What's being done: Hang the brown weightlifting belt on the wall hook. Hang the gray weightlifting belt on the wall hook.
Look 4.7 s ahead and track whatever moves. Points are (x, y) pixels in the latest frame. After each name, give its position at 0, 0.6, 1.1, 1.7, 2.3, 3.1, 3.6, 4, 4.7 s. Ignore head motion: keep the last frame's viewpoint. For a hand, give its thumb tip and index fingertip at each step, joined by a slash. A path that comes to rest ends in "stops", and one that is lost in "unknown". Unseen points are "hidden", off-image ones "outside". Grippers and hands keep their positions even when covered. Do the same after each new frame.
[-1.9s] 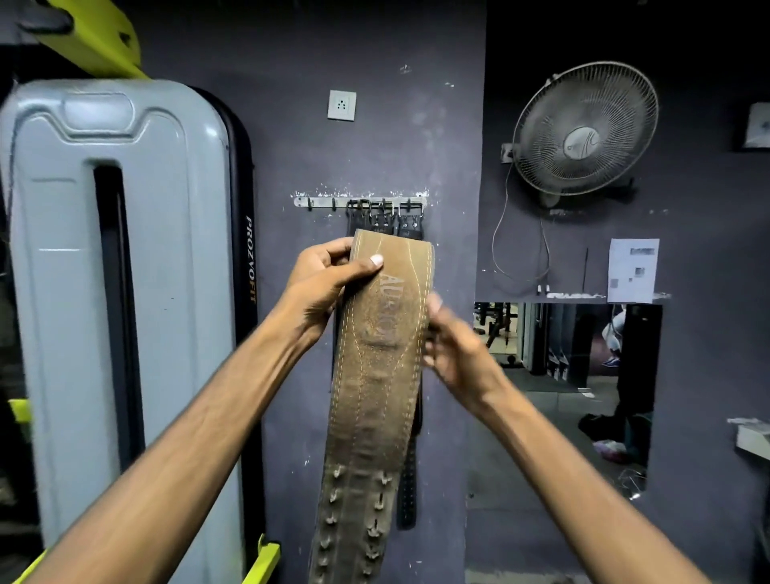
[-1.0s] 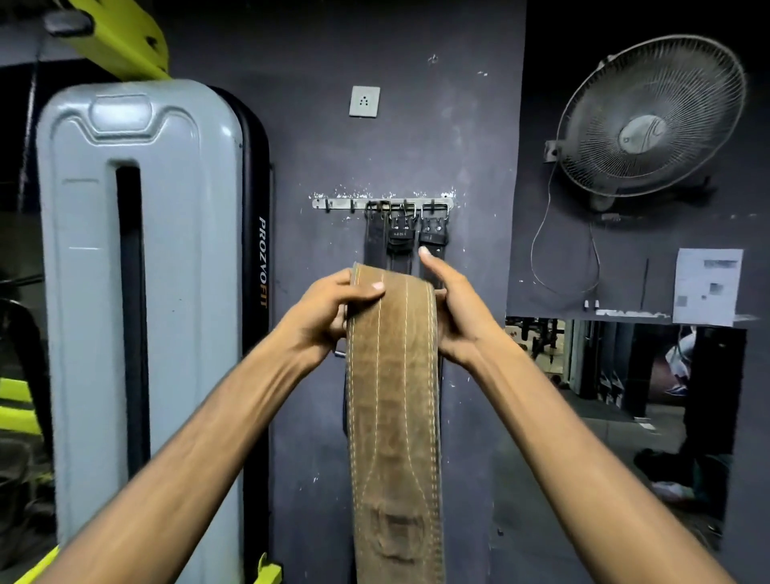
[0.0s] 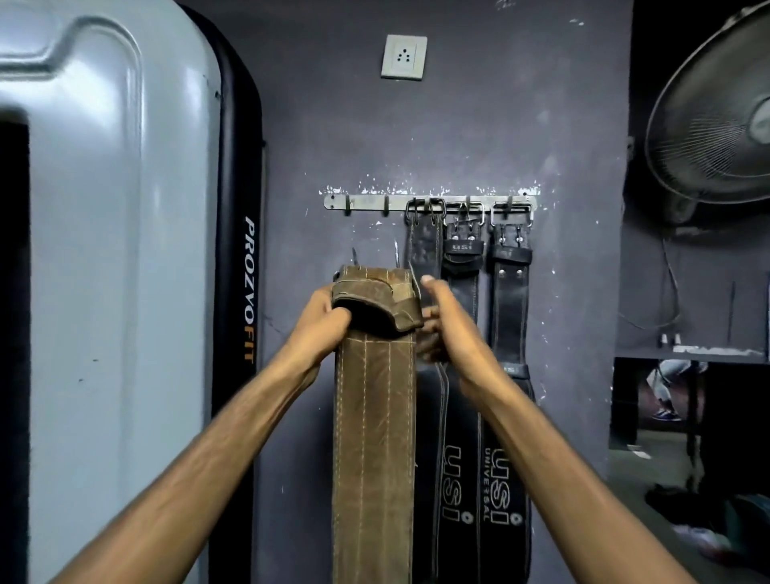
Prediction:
brown leather weightlifting belt: (374, 434) (380, 325) (395, 321) (380, 348) (459, 276) stops
left hand: (343, 320)/(373, 302) (368, 243)/(360, 202) (368, 247)/(355, 211) (363, 298)/(358, 259) outside/(319, 557) outside outside outside outside
right hand: (419, 276)/(408, 319) (412, 226)/(425, 203) (407, 234)/(404, 201) (401, 270)/(406, 240) (371, 540)/(366, 508) outside outside outside outside

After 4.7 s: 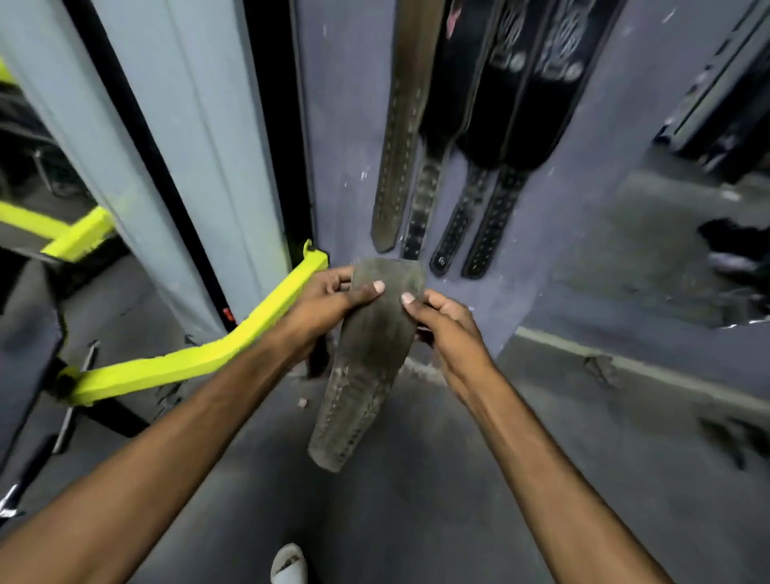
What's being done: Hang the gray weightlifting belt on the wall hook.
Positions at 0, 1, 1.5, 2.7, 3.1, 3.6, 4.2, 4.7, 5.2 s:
gray weightlifting belt: (373, 337) hidden hidden hidden hidden hidden outside outside outside

